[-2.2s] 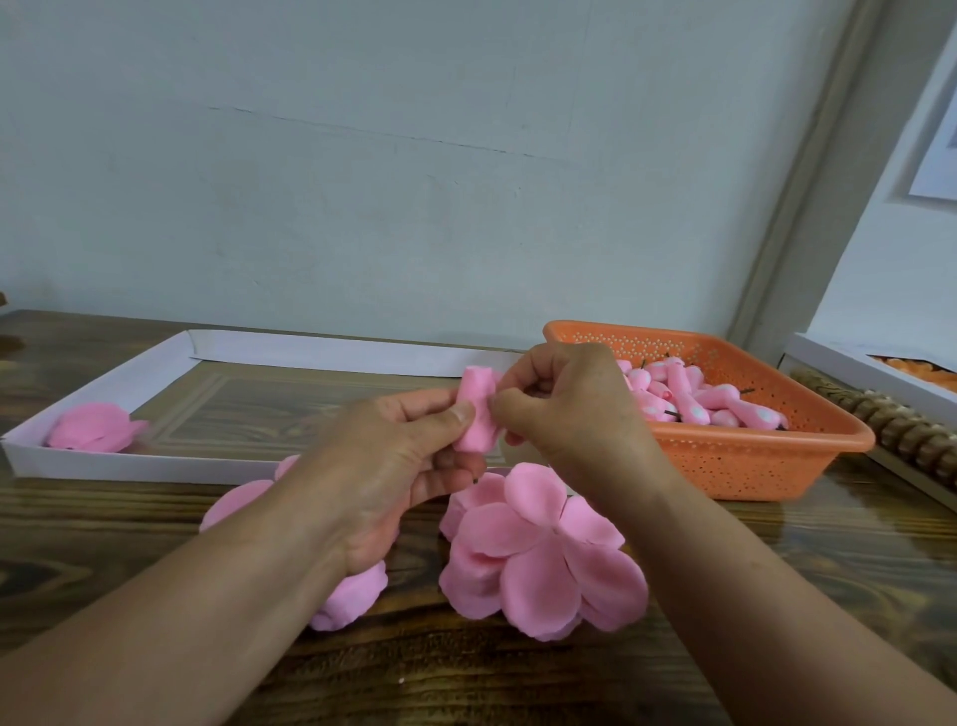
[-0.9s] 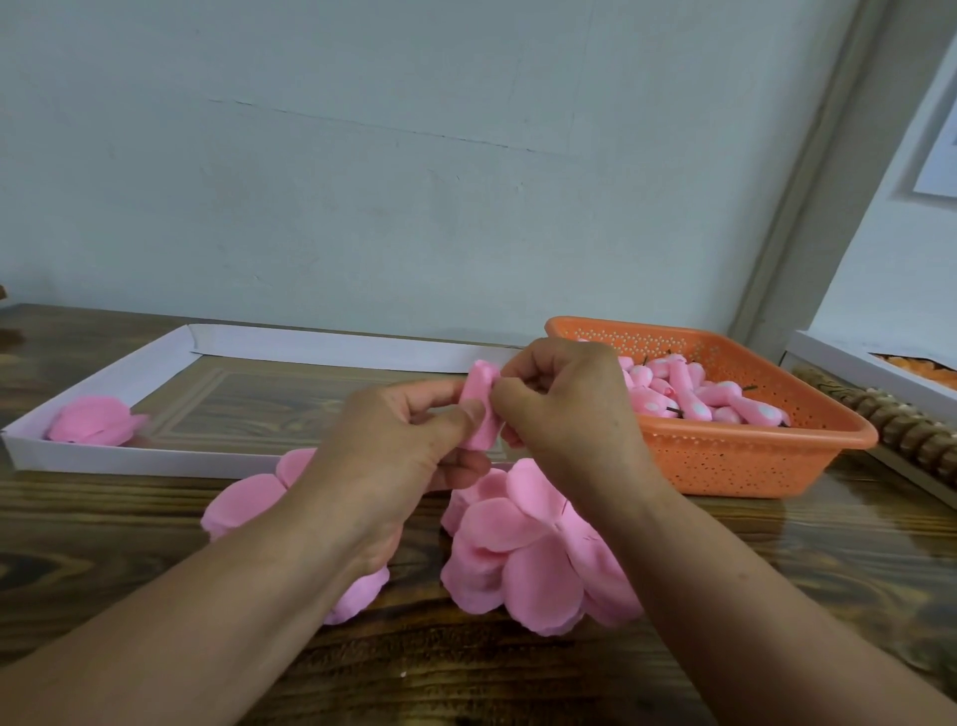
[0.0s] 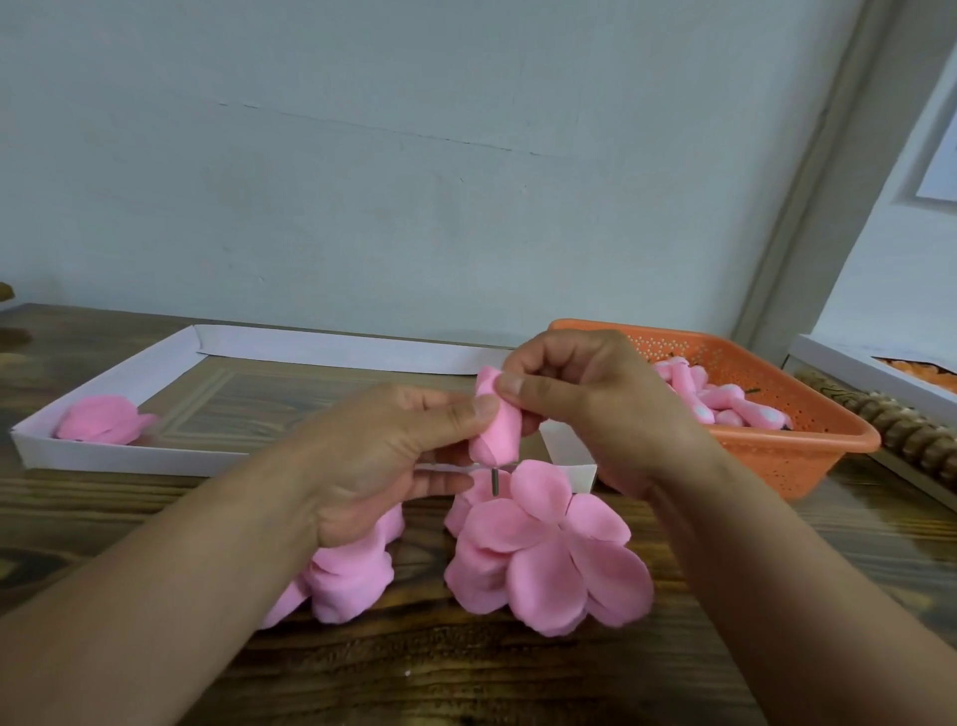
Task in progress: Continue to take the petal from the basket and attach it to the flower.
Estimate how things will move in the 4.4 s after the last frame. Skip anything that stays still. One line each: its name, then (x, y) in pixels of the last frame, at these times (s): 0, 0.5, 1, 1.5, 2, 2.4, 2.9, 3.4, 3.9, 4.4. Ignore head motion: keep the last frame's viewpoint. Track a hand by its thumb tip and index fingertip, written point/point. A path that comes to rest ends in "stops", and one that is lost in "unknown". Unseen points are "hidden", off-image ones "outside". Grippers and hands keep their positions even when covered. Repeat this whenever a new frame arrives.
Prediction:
pink flower bud with stem: (495, 419) (443, 375) (443, 368) (407, 384) (415, 366) (417, 378) (449, 398) (491, 427) (523, 397) (536, 400)
left hand: (501, 406)/(525, 433) (453, 356)/(471, 377) (461, 345)/(491, 362) (473, 345)/(482, 371) (471, 323)/(475, 382) (462, 327)/(450, 384) (506, 371)/(482, 442) (533, 422)/(558, 474) (568, 448)/(540, 443) (610, 448)/(574, 434)
right hand: (495, 384)/(503, 395) (429, 417)/(468, 395) (436, 399)/(452, 396) (414, 409)/(409, 412) (414, 415)/(417, 404) (487, 393)/(493, 405) (517, 384)/(519, 384) (475, 466)/(454, 410) (507, 405)/(504, 393) (542, 387)/(543, 383)

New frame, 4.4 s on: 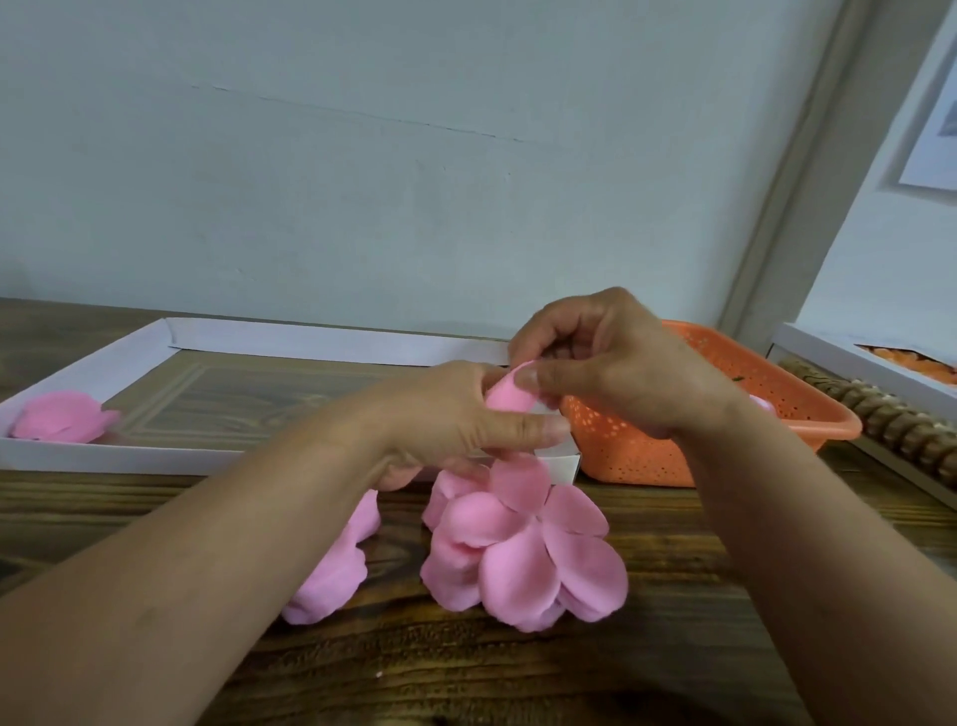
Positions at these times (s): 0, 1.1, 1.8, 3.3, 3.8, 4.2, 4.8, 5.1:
pink flower bud with stem: (513, 391) (580, 365) (579, 367) (524, 378) (522, 337) (512, 352) (513, 380) (498, 398)
pink five-lobed petal piece: (537, 518) (536, 511) (520, 467) (516, 415) (497, 374) (491, 404) (483, 413) (481, 417)
left hand: (587, 439)/(552, 424) (512, 452)/(496, 466) (485, 388)/(487, 398) (510, 397)/(527, 402) (439, 321)/(496, 343) (484, 388)/(501, 382) (466, 388)/(479, 389) (465, 386)/(490, 386)
right hand: (520, 377)/(520, 373) (597, 346)/(599, 341) (593, 346)/(596, 341) (531, 358)/(540, 359) (542, 320)/(547, 320) (527, 335)/(536, 336) (522, 364)/(529, 372) (517, 383)/(513, 390)

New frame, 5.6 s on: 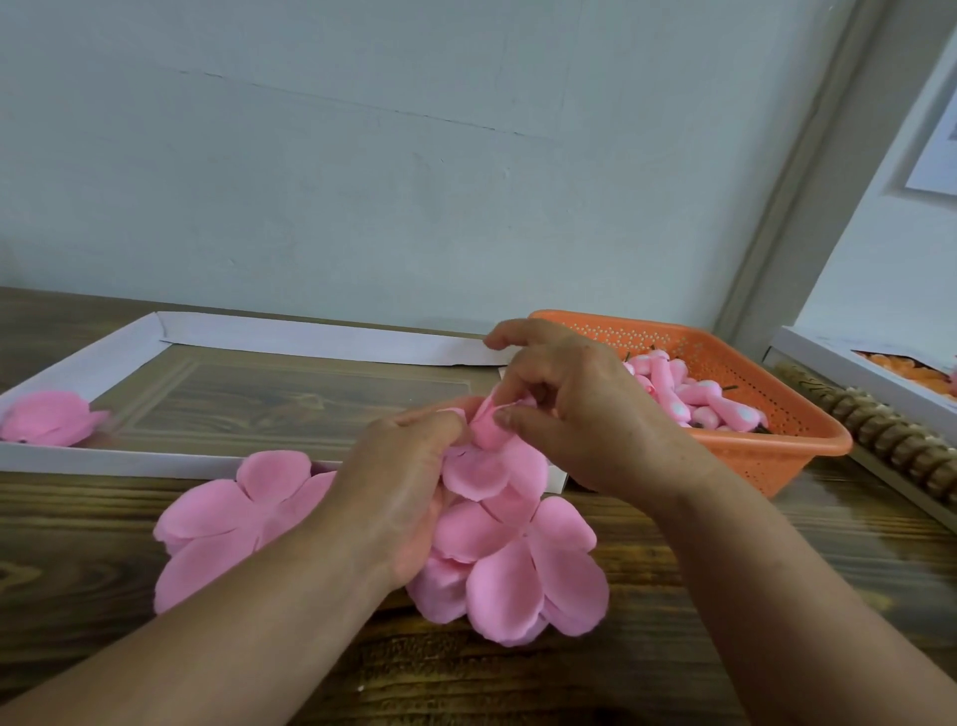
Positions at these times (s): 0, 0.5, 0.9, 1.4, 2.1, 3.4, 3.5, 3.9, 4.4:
left hand: (478, 432)/(511, 411) (509, 424)/(515, 405) (501, 432)/(504, 415) (500, 430)/(500, 404) (466, 415)/(489, 419) (479, 437)/(497, 425) (476, 438)/(492, 422) (474, 424)/(493, 429) (451, 407)/(465, 418)
right hand: (500, 414)/(497, 419) (497, 402)/(488, 384) (505, 425)/(498, 402) (506, 418)/(514, 400) (490, 434)/(492, 438) (492, 425)/(510, 427) (493, 424)/(510, 426) (450, 408)/(503, 425) (506, 389)/(520, 403)

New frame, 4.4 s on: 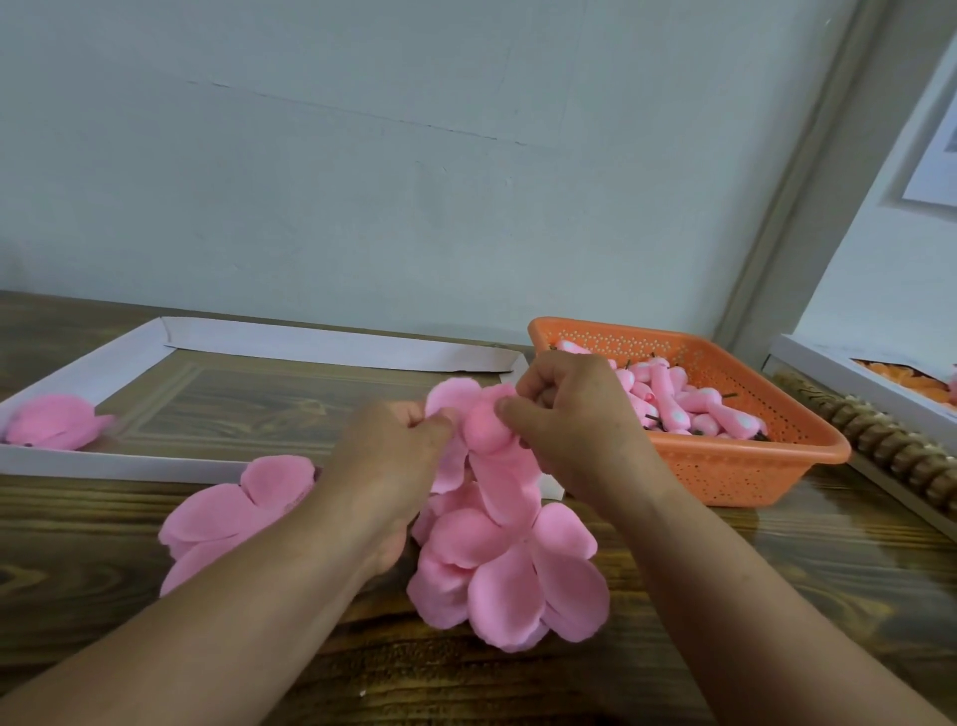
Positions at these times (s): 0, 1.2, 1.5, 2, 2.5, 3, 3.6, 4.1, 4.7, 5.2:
pink flower bud with stem: (487, 424) (480, 436) (478, 435) (490, 437) (492, 445) (492, 437) (495, 427) (486, 431) (493, 445) (511, 410)
pink five-lobed petal piece: (473, 457) (478, 477) (477, 477) (481, 474) (482, 486) (483, 479) (488, 472) (477, 471) (489, 487) (494, 454)
left hand: (453, 413)/(467, 424) (461, 395)/(482, 443) (455, 394)/(478, 442) (466, 406)/(491, 450) (509, 431)/(485, 440) (485, 428)/(490, 430) (504, 419)/(512, 430) (445, 409)/(467, 426) (487, 405)/(498, 459) (480, 457)/(472, 452)
right hand: (507, 396)/(521, 410) (478, 422)/(494, 427) (479, 416)/(489, 413) (493, 417)/(508, 418) (488, 411)/(506, 425) (491, 400)/(498, 415) (509, 403)/(506, 408) (496, 402)/(500, 408) (487, 406)/(489, 414) (524, 382)/(525, 387)

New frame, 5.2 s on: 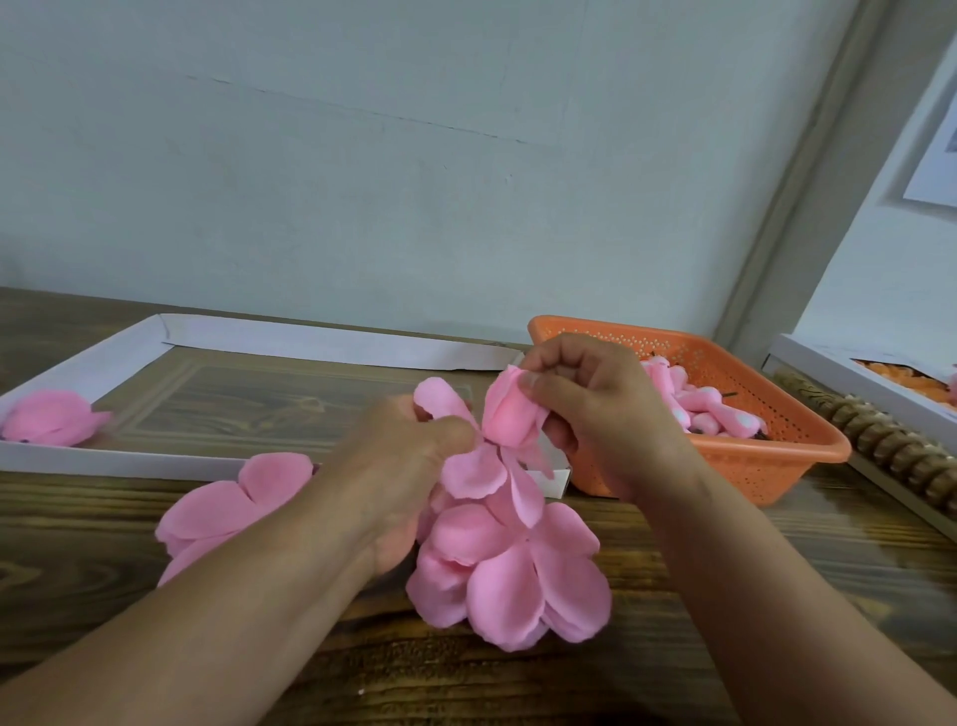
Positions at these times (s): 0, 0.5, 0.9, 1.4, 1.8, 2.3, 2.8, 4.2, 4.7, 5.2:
pink flower bud with stem: (511, 407) (500, 410) (497, 413) (495, 426) (495, 428) (490, 431) (484, 453) (487, 430) (488, 438) (497, 415)
pink five-lobed petal piece: (493, 452) (488, 456) (487, 458) (486, 472) (484, 471) (472, 466) (477, 489) (478, 463) (489, 482) (482, 456)
left hand: (480, 455)/(472, 449) (474, 417)/(473, 422) (461, 418)/(469, 427) (494, 421)/(483, 427) (492, 430)/(483, 423) (431, 414)/(451, 419) (463, 428)/(469, 462) (458, 399)/(500, 415) (472, 349)/(523, 438) (486, 418)/(495, 417)
right hand: (524, 380)/(525, 384) (510, 379)/(513, 386) (511, 384)/(513, 390) (501, 394)/(503, 401) (500, 404)/(503, 405) (500, 407)/(503, 410) (485, 427)/(476, 434) (491, 406)/(485, 412) (486, 412)/(467, 406) (497, 383)/(500, 389)

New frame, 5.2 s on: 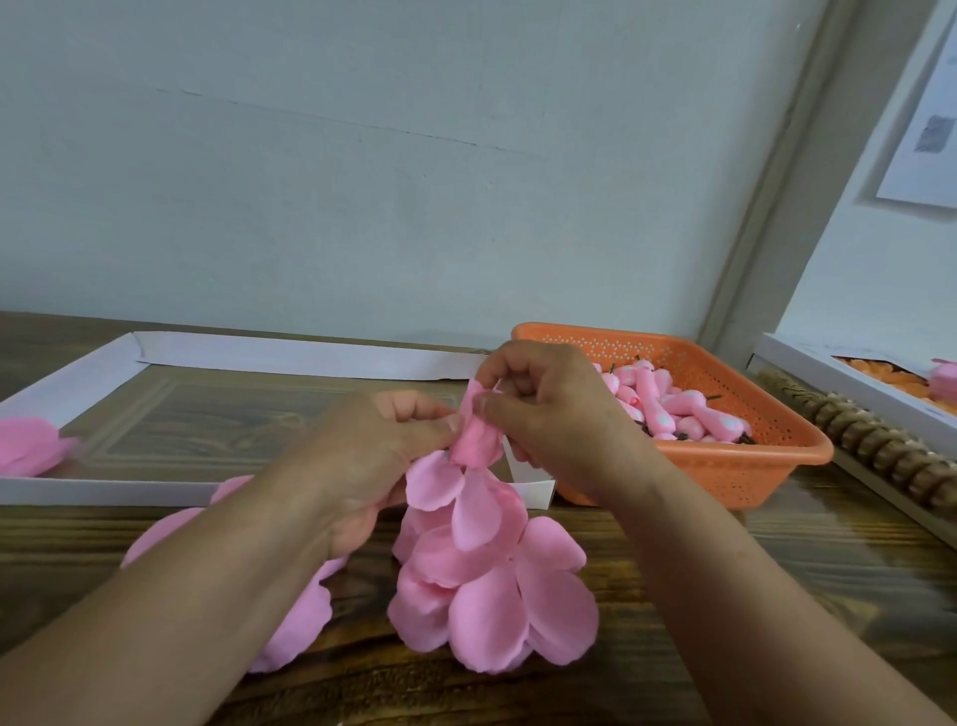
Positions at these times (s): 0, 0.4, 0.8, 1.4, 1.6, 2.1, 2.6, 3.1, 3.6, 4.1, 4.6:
pink flower bud with stem: (477, 430) (476, 429) (495, 407) (480, 418) (489, 412) (483, 426) (483, 423) (466, 445) (459, 455) (474, 442) (484, 432)
pink five-lobed petal piece: (462, 473) (461, 471) (484, 448) (471, 462) (472, 460) (468, 454) (458, 444) (460, 471) (464, 487) (477, 478) (477, 469)
left hand: (466, 433)/(475, 431) (468, 400)/(470, 421) (469, 434)/(479, 434) (446, 388)/(489, 418) (469, 405)/(490, 416) (467, 456)/(478, 458) (451, 439)/(449, 436) (451, 433)/(484, 448) (450, 433)/(483, 439) (424, 359)/(497, 439) (487, 444)/(510, 441)
right hand: (476, 397)/(478, 404) (485, 399)/(482, 404) (522, 384)/(518, 388) (496, 391)/(488, 395) (505, 388)/(505, 389) (490, 416)/(486, 418) (500, 406)/(488, 401) (474, 412)/(467, 419) (462, 425)/(456, 433) (480, 413)/(471, 422) (479, 402)/(469, 385)

